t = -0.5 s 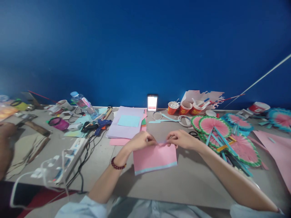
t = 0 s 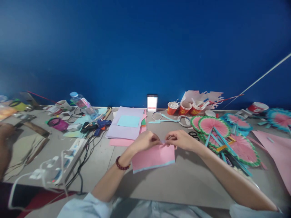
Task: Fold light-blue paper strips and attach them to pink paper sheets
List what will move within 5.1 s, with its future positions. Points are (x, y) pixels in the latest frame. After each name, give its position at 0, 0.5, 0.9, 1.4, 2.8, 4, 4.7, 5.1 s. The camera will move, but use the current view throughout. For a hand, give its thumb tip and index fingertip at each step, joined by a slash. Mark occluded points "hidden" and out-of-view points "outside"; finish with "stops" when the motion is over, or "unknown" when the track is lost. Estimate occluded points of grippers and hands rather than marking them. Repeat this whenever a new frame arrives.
pink paper sheet with blue and lilac edges: (154, 157) (153, 157) (150, 158) (149, 158) (164, 149) (171, 153) stops
left hand: (162, 143)/(160, 147) (160, 143)/(160, 146) (157, 143)/(157, 146) (158, 143)/(156, 146) (160, 145)/(161, 137) (156, 142)/(158, 137) (153, 142)/(155, 135) (156, 143)/(157, 134)
right hand: (165, 142)/(166, 143) (168, 141)/(168, 141) (168, 140)/(168, 142) (168, 140)/(170, 143) (170, 143)/(167, 135) (168, 135)/(159, 133) (160, 135)/(154, 132) (160, 135)/(154, 131)

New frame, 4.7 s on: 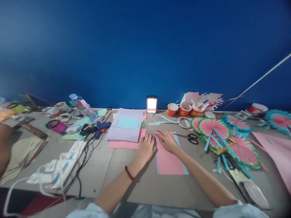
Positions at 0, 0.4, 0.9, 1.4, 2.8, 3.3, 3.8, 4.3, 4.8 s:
left hand: (153, 144)/(155, 137) (156, 145)/(157, 136) (154, 146)/(156, 136) (156, 146)/(157, 140) (155, 147)/(157, 144) (155, 160)/(159, 149) (156, 181)/(160, 175) (154, 162)/(160, 154) (153, 164)/(160, 154)
right hand: (160, 137)/(154, 134) (160, 137)/(154, 133) (160, 137)/(155, 133) (158, 137)/(155, 132) (153, 134)/(156, 130) (154, 133)/(156, 130) (153, 133)/(156, 130) stops

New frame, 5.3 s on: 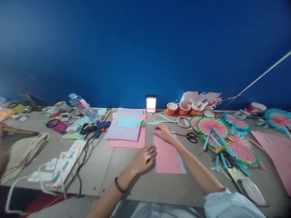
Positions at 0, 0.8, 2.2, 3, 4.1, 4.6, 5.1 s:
thin white tape roll: (156, 117) (156, 117) (156, 117) (158, 118) (158, 115) (160, 118) (162, 126)
left hand: (153, 158)/(159, 153) (152, 161)/(158, 157) (149, 124)/(151, 125) (156, 119)/(158, 123) (155, 118)/(157, 121) (159, 122)/(161, 124) (155, 122)/(155, 127)
right hand: (155, 131)/(156, 130) (157, 129)/(156, 130) (169, 123)/(167, 122) (161, 125)/(159, 126) (160, 118)/(159, 117) (162, 119)/(161, 118) (165, 123)/(165, 124)

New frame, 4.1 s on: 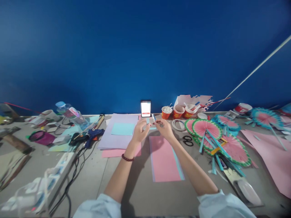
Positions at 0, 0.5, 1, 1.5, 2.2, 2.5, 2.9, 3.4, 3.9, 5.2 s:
thin white tape roll: (154, 121) (156, 123) (158, 131) (156, 124) (157, 124) (158, 123) (156, 126) (157, 128) (157, 130) (161, 139)
left hand: (150, 124)/(152, 126) (155, 127)/(157, 130) (151, 128)/(151, 133) (151, 125)/(153, 129) (156, 128)/(156, 133) (155, 125)/(157, 129) (153, 123)/(155, 127) (154, 124)/(158, 127) (149, 122)/(150, 128) (153, 124)/(153, 128)
right hand: (156, 123)/(154, 122) (157, 124)/(156, 123) (161, 127)/(161, 128) (159, 123)/(159, 124) (159, 124)/(158, 123) (160, 123)/(158, 122) (159, 125)/(158, 120) (158, 125)/(158, 123) (158, 125)/(159, 125) (156, 129)/(157, 129)

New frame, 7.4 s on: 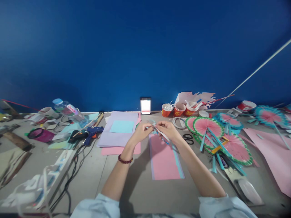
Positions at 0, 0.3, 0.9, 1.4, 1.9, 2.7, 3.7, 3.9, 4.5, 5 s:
left hand: (153, 127)/(154, 133) (153, 127)/(153, 133) (154, 124)/(153, 132) (154, 122)/(155, 127) (154, 122)/(155, 127) (153, 121)/(153, 127) (154, 122)/(152, 126) (153, 121)/(152, 125) (152, 121)/(151, 124) (154, 122)/(154, 126)

